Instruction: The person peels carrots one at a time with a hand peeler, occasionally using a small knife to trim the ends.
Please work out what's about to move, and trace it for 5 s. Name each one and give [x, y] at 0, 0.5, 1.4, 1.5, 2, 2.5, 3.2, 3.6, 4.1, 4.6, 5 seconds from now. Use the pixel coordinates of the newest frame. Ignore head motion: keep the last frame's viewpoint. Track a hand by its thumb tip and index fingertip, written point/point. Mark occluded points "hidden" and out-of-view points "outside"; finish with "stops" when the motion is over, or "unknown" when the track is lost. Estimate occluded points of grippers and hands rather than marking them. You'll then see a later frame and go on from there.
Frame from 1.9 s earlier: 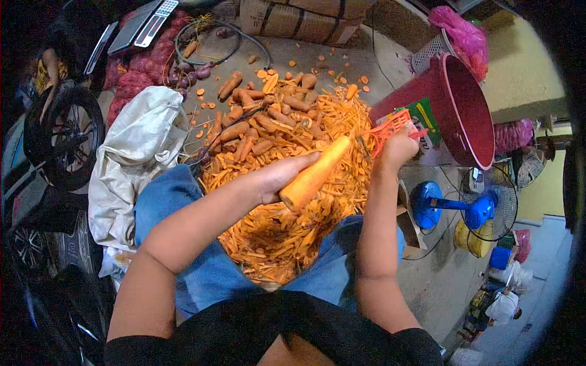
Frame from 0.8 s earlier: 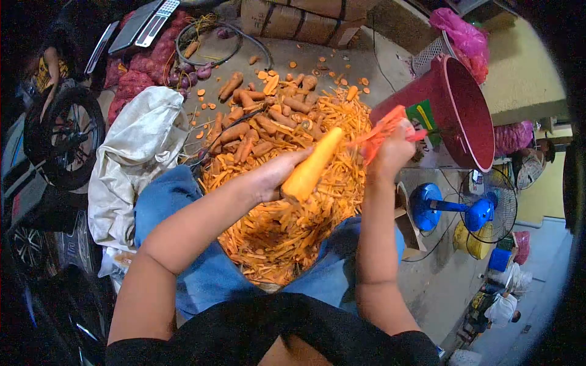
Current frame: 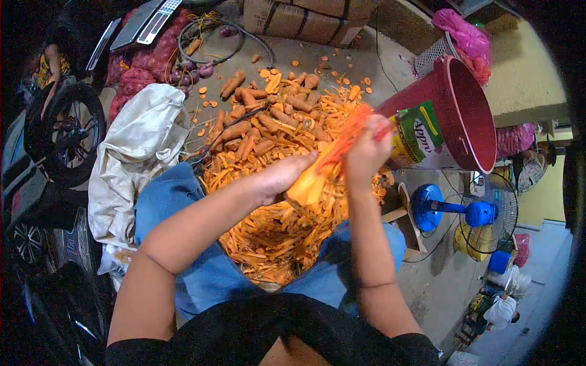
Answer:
orange plastic hand peeler: [344, 140] [372, 132] [329, 185] [316, 186] [314, 166] [320, 163] [315, 170] [301, 184] [295, 175] [452, 141] [425, 140]
small red-handled knife: [385, 132] [408, 121] [330, 140] [333, 136] [343, 116] [337, 136] [325, 144] [321, 142] [317, 139] [452, 160] [451, 150]
peeled tapered carrot: [309, 184] [310, 152] [310, 171] [304, 151] [297, 126] [297, 127] [302, 135] [308, 138] [413, 129] [475, 130] hidden
left hand: [311, 151]/[326, 166] [319, 160]/[314, 146] [299, 178]/[311, 157] [307, 184]/[321, 156] [295, 127]/[298, 108] [296, 153]/[297, 133] [289, 153]/[293, 128] [305, 163]/[315, 136] [282, 168]/[284, 152] [287, 147]/[276, 132] [272, 149]/[261, 143]
right hand: [374, 117]/[370, 120] [394, 114]/[388, 118] [321, 147]/[321, 152] [307, 153]/[304, 161] [322, 122]/[309, 118] [325, 130]/[326, 132] [322, 145]/[322, 141] [295, 144]/[291, 145] [303, 146]/[298, 152] [471, 149]/[462, 133] [446, 134]/[436, 122]

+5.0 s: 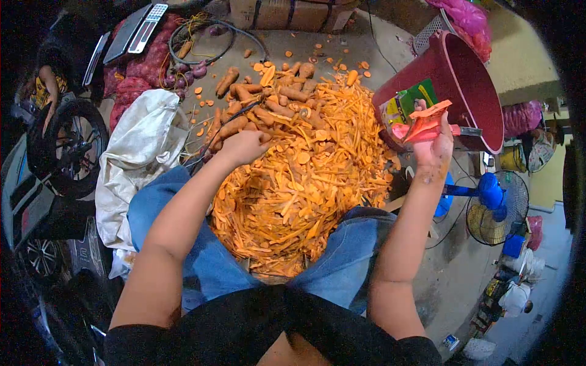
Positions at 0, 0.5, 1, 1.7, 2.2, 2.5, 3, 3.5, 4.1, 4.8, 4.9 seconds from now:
orange plastic hand peeler: [424, 122] [419, 123] [406, 116] [338, 134] [354, 124] [359, 118] [366, 120] [353, 117] [384, 118] [328, 125] [334, 122]
small red-handled knife: [453, 131] [451, 125] [439, 116] [381, 100] [388, 104] [391, 98] [401, 98] [385, 93] [413, 109] [370, 101] [373, 104]
short unpeeled carrot: hidden [262, 139] [263, 142] [280, 146] [275, 141] [273, 139] stops
large thick carrot: hidden hidden hidden hidden hidden hidden hidden hidden [278, 100] [300, 155] [303, 153]
left hand: [266, 145]/[255, 140] [259, 140]/[248, 132] [265, 144]/[256, 135] [279, 116]/[293, 138] [264, 146]/[250, 135] [288, 145]/[280, 133] [255, 124]/[245, 118] [269, 111]/[261, 115] [269, 82]/[281, 86] [296, 132]/[316, 137] [298, 133]/[318, 139]
right hand: [446, 113]/[434, 100] [440, 111]/[431, 103] [427, 104]/[420, 98] [358, 97]/[350, 114] [374, 95]/[371, 111] [373, 91]/[369, 102] [383, 93]/[378, 102] [369, 89]/[365, 99] [399, 97]/[388, 95] [348, 100]/[335, 107] [351, 101]/[342, 114]

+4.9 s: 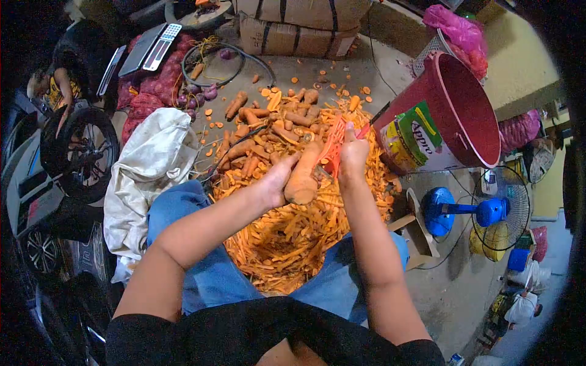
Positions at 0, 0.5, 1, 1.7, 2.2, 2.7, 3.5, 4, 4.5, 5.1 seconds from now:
orange plastic hand peeler: [333, 145] [373, 132] [372, 132] [308, 156] [305, 157] [304, 159] [363, 131] [357, 131] [367, 129] [339, 137]
small red-handled knife: [368, 127] [401, 131] [401, 129] [346, 128] [341, 129] [340, 131] [396, 123] [392, 123] [403, 125] [378, 124]
large thick carrot: [304, 173] [307, 186] [307, 191] [294, 180] [296, 181] [295, 182] [301, 174] [302, 173] [307, 179] [302, 169]
left hand: [300, 154]/[318, 160] [306, 161]/[320, 174] [311, 171]/[324, 184] [295, 150]/[312, 158] [295, 149]/[311, 157] [299, 149]/[314, 157] [307, 154]/[318, 166] [303, 148]/[317, 159] [308, 157]/[320, 166] [304, 153]/[316, 162]
right hand: [348, 125]/[340, 137] [391, 120]/[380, 123] [386, 118]/[376, 128] [338, 120]/[332, 134] [325, 127]/[320, 139] [330, 126]/[323, 135] [379, 114]/[368, 119] [378, 112]/[366, 124] [387, 116]/[374, 120] [362, 114]/[351, 122]

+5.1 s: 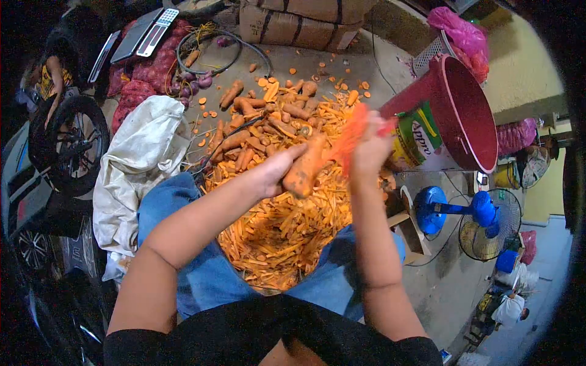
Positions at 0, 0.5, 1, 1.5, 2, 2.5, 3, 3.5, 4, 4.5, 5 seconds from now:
orange plastic hand peeler: [348, 137] [361, 131] [340, 133] [349, 131] [331, 137] [367, 130] [311, 148] [306, 153] [308, 151] [329, 142] [348, 135]
small red-handled knife: [389, 126] [399, 123] [375, 122] [384, 120] [373, 121] [400, 122] [350, 122] [352, 125] [355, 126] [377, 126] [389, 124]
large thick carrot: [305, 167] [303, 166] [298, 154] [294, 152] [301, 157] [315, 195] [297, 180] [297, 178] [295, 176] [297, 163] [302, 168]
left hand: [308, 150]/[320, 160] [303, 144]/[315, 155] [297, 130]/[308, 141] [289, 125]/[306, 140] [300, 130]/[316, 141] [323, 168]/[331, 184] [304, 146]/[319, 158] [299, 139]/[315, 151] [300, 144]/[316, 155] [295, 143]/[310, 150] [300, 148]/[314, 156]
right hand: [374, 115]/[361, 122] [380, 111]/[373, 120] [359, 113]/[355, 118] [367, 108]/[360, 123] [350, 108]/[339, 115] [383, 113]/[379, 121] [330, 117]/[329, 126] [330, 121]/[327, 124] [341, 116]/[336, 123] [355, 113]/[348, 120] [369, 111]/[358, 117]

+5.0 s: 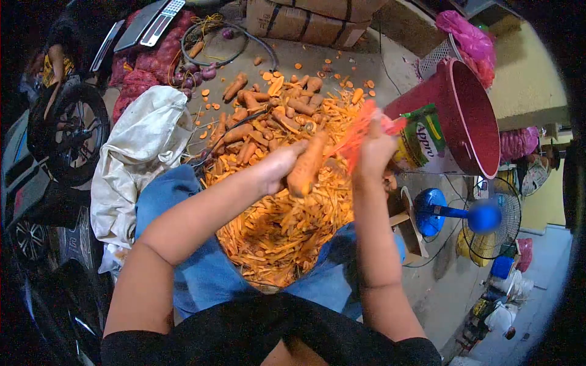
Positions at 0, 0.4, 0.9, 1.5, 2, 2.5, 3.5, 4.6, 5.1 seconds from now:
orange plastic hand peeler: [357, 134] [381, 131] [370, 128] [375, 130] [365, 129] [360, 131] [362, 128] [372, 127] [334, 141]
small red-handled knife: [399, 124] [416, 129] [400, 123] [409, 128] [397, 125] [395, 124] [399, 124] [408, 124] [376, 125]
large thick carrot: [308, 165] [322, 196] [319, 189] [321, 191] [314, 184] [312, 180] [313, 182] [320, 185] [310, 178]
left hand: [306, 144]/[320, 153] [330, 170]/[339, 177] [321, 165]/[332, 176] [322, 165]/[332, 178] [319, 156]/[329, 170] [322, 156]/[329, 170] [317, 151]/[329, 167] [327, 161]/[338, 174] [315, 148]/[328, 163]
right hand: [379, 110]/[368, 115] [396, 117]/[389, 122] [386, 110]/[381, 115] [390, 117]/[384, 124] [382, 116]/[376, 119] [383, 113]/[373, 120] [387, 114]/[380, 117] [393, 111]/[385, 116] [365, 115]/[357, 120]

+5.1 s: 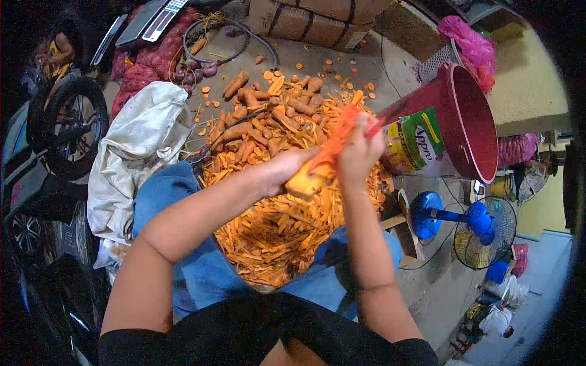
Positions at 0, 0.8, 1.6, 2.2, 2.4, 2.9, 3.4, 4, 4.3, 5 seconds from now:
orange plastic hand peeler: [335, 141] [323, 144] [397, 133] [393, 133] [352, 136] [362, 135] [389, 131] [394, 134] [338, 155] [315, 189]
small red-handled knife: [377, 126] [368, 127] [431, 139] [427, 136] [397, 128] [405, 129] [426, 133] [429, 137] [356, 132] hidden
large thick carrot: [309, 178] [303, 161] [318, 182] [318, 192] [309, 165] [312, 171] [312, 172] [317, 183] [303, 136] [312, 149]
left hand: [316, 148]/[328, 163] [303, 137]/[316, 152] [323, 162]/[331, 176] [327, 172]/[334, 185] [315, 148]/[325, 161] [316, 149]/[325, 165] [320, 150]/[328, 167] [327, 161]/[331, 167] [297, 154]/[293, 130] [323, 170]/[326, 146]
right hand: [367, 116]/[359, 121] [353, 116]/[345, 123] [414, 122]/[404, 126] [418, 120]/[410, 120] [379, 116]/[368, 119] [384, 116]/[375, 119] [410, 122]/[399, 126] [412, 127]/[404, 131] [345, 128]/[347, 135] [298, 160]/[298, 157]

